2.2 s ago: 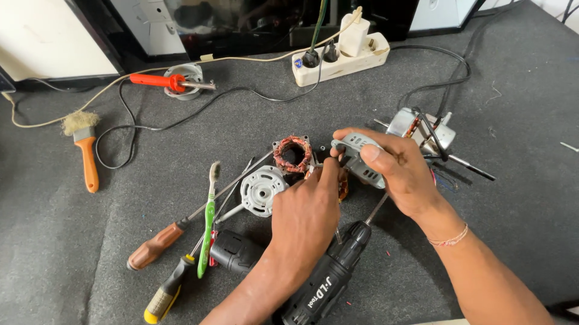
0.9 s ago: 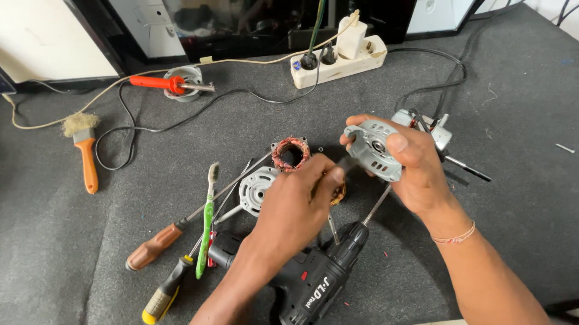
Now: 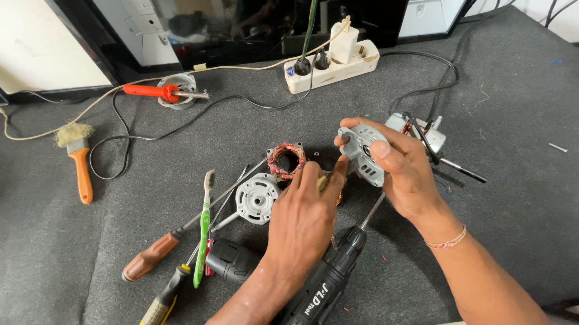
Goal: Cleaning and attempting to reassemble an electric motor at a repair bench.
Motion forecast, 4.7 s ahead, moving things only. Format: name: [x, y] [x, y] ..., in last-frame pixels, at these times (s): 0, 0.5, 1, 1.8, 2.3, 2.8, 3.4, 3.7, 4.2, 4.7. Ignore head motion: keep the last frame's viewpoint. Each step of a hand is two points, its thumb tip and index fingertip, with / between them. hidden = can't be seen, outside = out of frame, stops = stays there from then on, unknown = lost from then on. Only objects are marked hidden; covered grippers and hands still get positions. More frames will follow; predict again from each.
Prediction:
flat dark metal scraper blade: [333, 173] [333, 176] [330, 174] [333, 180] [334, 181] [339, 185] [332, 182] [334, 181] [336, 184] [339, 187]
left hand: [331, 188]/[341, 155] [333, 189]/[343, 158] [334, 184]/[341, 159] [336, 196]/[343, 162] [338, 197]/[342, 162] [340, 203]/[346, 164] [330, 190]/[342, 168] [337, 197]/[338, 163] [338, 199]/[341, 165] [340, 201]/[342, 168]
right hand: [372, 149]/[344, 125] [371, 144]/[345, 128] [373, 139]/[344, 129] [369, 140]/[342, 132] [367, 139]/[341, 131] [369, 140]/[342, 131] [361, 137]/[341, 127] [365, 138]/[340, 136] stops

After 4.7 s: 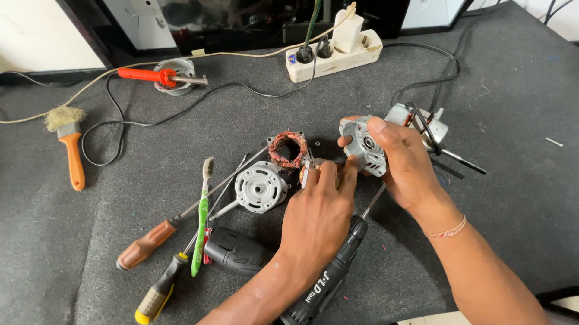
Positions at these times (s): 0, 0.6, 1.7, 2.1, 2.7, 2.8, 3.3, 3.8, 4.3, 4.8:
silver motor end cover: [365, 145] [365, 145] [368, 149] [371, 150] [378, 141] [380, 141] [383, 140] [386, 141] [392, 138] [388, 141]
flat dark metal scraper blade: [342, 175] [338, 175] [349, 159] [348, 161] [343, 153] [344, 154] [347, 156] [352, 162] stops
left hand: [342, 190]/[346, 156] [340, 186]/[342, 151] [340, 170]/[332, 173] [335, 168]/[336, 183] [336, 160]/[336, 174] [337, 163]/[336, 177] [343, 166]/[338, 178] [345, 169]/[341, 185] [349, 177]/[345, 183] [346, 179]/[343, 184]
right hand: [375, 125]/[347, 126] [378, 122]/[348, 122] [372, 139]/[342, 128] [379, 130]/[344, 120] [407, 103]/[349, 116] [409, 103]/[349, 115] [414, 100]/[352, 116] [418, 100]/[354, 117] [434, 106]/[364, 108] [429, 126]/[368, 104]

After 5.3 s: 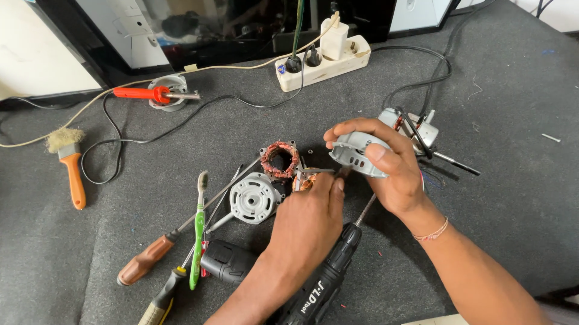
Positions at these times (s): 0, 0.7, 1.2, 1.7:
silver motor end cover: [360, 154] [356, 160] [363, 137] [365, 148]
flat dark metal scraper blade: [343, 172] [338, 172] [304, 150] [287, 151]
left hand: [337, 187]/[330, 191] [335, 187]/[329, 191] [304, 165]/[297, 165] [289, 166]/[283, 160]
right hand: [371, 155]/[339, 132] [362, 165]/[331, 144] [368, 131]/[350, 108] [354, 169]/[348, 114]

